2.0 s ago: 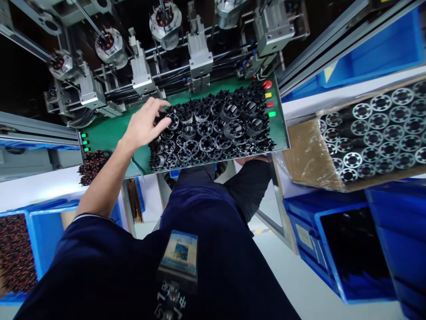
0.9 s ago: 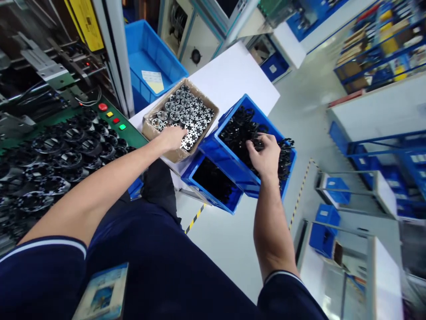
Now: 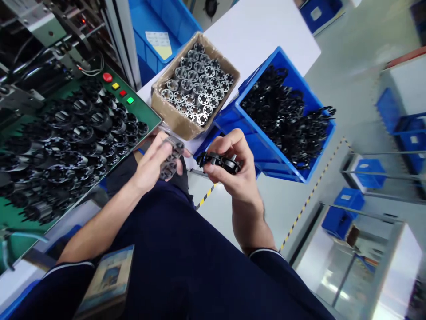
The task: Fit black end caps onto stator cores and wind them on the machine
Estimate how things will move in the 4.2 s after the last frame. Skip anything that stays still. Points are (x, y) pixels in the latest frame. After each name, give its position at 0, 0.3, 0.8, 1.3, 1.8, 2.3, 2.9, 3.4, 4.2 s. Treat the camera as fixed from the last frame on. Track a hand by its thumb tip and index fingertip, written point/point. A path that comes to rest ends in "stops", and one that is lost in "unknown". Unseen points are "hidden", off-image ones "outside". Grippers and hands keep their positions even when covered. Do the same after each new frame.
steel stator core: (174, 147) (144, 171) (148, 173) (155, 176) (149, 172) (149, 173) (142, 166) (148, 166) (153, 166)
steel stator core: (168, 169) (160, 178) (147, 195) (151, 196) (154, 195) (152, 195) (148, 186) (153, 186) (154, 186)
black plastic end cap: (210, 160) (170, 169) (152, 174) (158, 179) (160, 174) (155, 172) (146, 162) (153, 162) (158, 163)
black plastic end cap: (228, 165) (185, 173) (178, 177) (179, 183) (186, 181) (191, 182) (158, 184) stops
left hand: (172, 141)/(176, 144) (172, 181)/(161, 168) (136, 160)/(161, 158) (145, 168)/(171, 166) (155, 168)/(167, 166) (149, 160)/(162, 167) (122, 146)/(151, 155) (142, 148)/(153, 156) (141, 143)/(166, 153)
right hand: (202, 169)/(217, 156) (158, 178)/(165, 165) (162, 171)/(150, 167) (164, 173)/(153, 171) (160, 185)/(160, 167) (190, 182)/(182, 184) (155, 195)/(153, 179) (161, 199)/(154, 187) (160, 198)/(156, 184)

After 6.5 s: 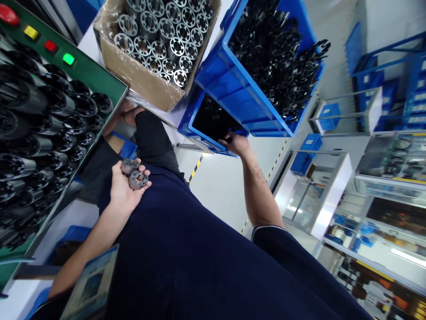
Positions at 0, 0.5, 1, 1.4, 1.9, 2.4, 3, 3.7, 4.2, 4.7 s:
steel stator core: (138, 180) (138, 184) (131, 183) (133, 184) (145, 187) (150, 200) (150, 202) (132, 191) (131, 193) (119, 202)
steel stator core: (130, 166) (131, 165) (124, 165) (125, 165) (138, 168) (143, 174) (136, 177) (113, 165) (116, 168) (98, 175)
black plastic end cap: hidden hidden hidden (234, 133) (220, 127) (153, 173) (150, 176) (123, 162) (125, 165) (102, 172)
black plastic end cap: hidden hidden hidden hidden (225, 135) (178, 174) (200, 173) (150, 183) (148, 187) (127, 202)
left hand: (123, 161)/(138, 161) (120, 154)/(138, 159) (110, 152)/(130, 159) (112, 150)/(131, 158) (118, 149)/(145, 159) (131, 160)/(148, 157) (146, 179)/(157, 166) (55, 150)/(132, 151) (77, 157)/(136, 153) (23, 171)/(105, 161)

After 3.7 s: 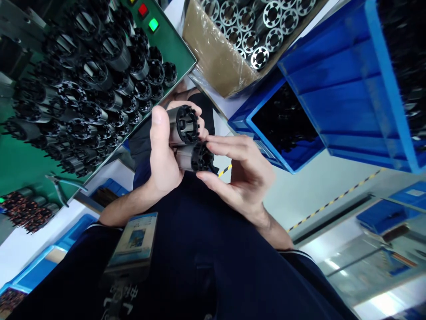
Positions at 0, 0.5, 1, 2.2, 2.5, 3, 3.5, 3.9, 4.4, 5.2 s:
steel stator core: (186, 158) (183, 161) (170, 165) (117, 163) (51, 144) (65, 138) hidden hidden hidden hidden
steel stator core: (177, 125) (177, 130) (160, 132) hidden hidden hidden hidden hidden hidden hidden
black plastic end cap: hidden hidden hidden (106, 167) (49, 140) (64, 135) hidden hidden hidden hidden
black plastic end cap: (188, 124) (186, 130) (165, 130) hidden hidden hidden hidden hidden hidden hidden
black plastic end cap: (202, 158) (197, 161) (179, 167) hidden hidden hidden hidden hidden hidden hidden
black plastic end cap: hidden hidden hidden hidden hidden hidden hidden hidden (425, 14) (383, 36)
left hand: (140, 90)/(197, 118) (152, 105)/(197, 122) (110, 106)/(168, 121) (139, 185)/(113, 152) (72, 139)/(48, 132) (80, 137)/(62, 126) (112, 97)/(69, 39) (269, 43)/(272, 31) (270, 35)/(273, 29) (200, 72)/(208, 96)
right hand: (195, 172)/(204, 152) (194, 177)/(192, 164) (180, 189)/(181, 162) unknown

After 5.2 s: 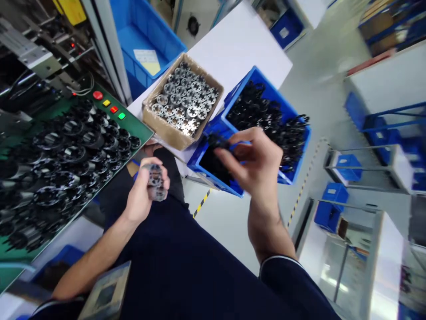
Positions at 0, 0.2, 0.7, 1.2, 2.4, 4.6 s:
steel stator core: (154, 175) (154, 175) (144, 190) (137, 198) (134, 181) (135, 225)
steel stator core: (158, 193) (155, 199) (146, 212) hidden (142, 198) (133, 211)
black plastic end cap: (218, 146) (161, 175) (153, 192) (151, 197) (137, 178) hidden
black plastic end cap: hidden (181, 192) (171, 203) (170, 203) (149, 196) hidden
left hand: (148, 165)/(160, 166) (140, 167)/(161, 162) (135, 187)/(160, 173) (142, 206)/(158, 176) (121, 166)/(139, 170) (128, 196)/(142, 201)
right hand: (216, 148)/(227, 146) (161, 196)/(163, 195) (155, 212)/(152, 195) (152, 217)/(149, 201) (155, 210)/(147, 191) (218, 170)/(223, 175)

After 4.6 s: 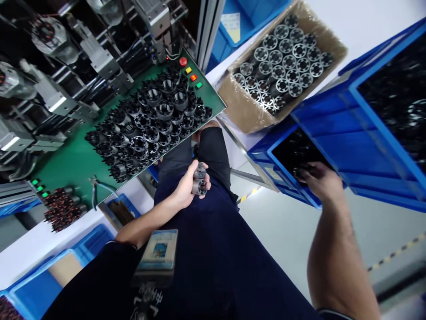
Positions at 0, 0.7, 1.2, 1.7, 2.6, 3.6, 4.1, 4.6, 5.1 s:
steel stator core: (199, 187) (229, 225) (228, 227) (194, 235) (123, 235) (110, 220) (124, 206) (117, 212) (109, 220)
steel stator core: (199, 173) (225, 198) (221, 200) (184, 211) (100, 223) (92, 207) (109, 197) (99, 201) (93, 206)
black plastic end cap: (303, 173) (237, 200) (234, 204) (195, 212) (102, 218) (92, 202) (107, 190) (97, 195) (91, 200)
black plastic end cap: (313, 171) (261, 183) (259, 194) (211, 201) (129, 235) (97, 223) (115, 205) (110, 212) (104, 219)
left hand: (202, 156)/(206, 168) (220, 187)/(237, 173) (217, 198)/(236, 179) (177, 219)/(195, 180) (65, 229)/(104, 202) (57, 214)/(99, 187) (80, 199)/(117, 180) (56, 215)/(106, 179) (51, 211)/(100, 185)
right hand: (294, 163)/(299, 170) (245, 194)/(243, 196) (237, 195)/(238, 206) (198, 202)/(197, 214) (140, 252)/(116, 239) (111, 235)/(86, 225) (114, 220)/(105, 214) (119, 223)/(98, 222) (124, 222)/(89, 232)

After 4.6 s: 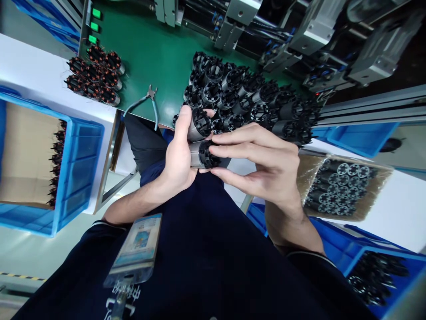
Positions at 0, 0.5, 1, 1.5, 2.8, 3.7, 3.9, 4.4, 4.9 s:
steel stator core: (197, 155) (198, 158) (199, 158) (224, 150) (197, 107) hidden hidden hidden hidden
black plastic end cap: hidden hidden hidden (214, 149) (196, 104) hidden hidden hidden hidden
left hand: (173, 98)/(208, 113) (185, 91)/(214, 118) (183, 101)/(204, 119) (238, 165)/(226, 140) (209, 108)/(202, 83) (212, 80)/(215, 81) (210, 80)/(221, 78) (192, 131)/(182, 109) (189, 127)/(191, 108)
right hand: (206, 171)/(206, 156) (212, 176)/(208, 160) (214, 178)/(209, 158) (273, 159)/(281, 98) (231, 153)/(223, 144) (228, 87)/(231, 86) (231, 90)/(231, 86) (206, 124)/(201, 117) (202, 119)/(205, 113)

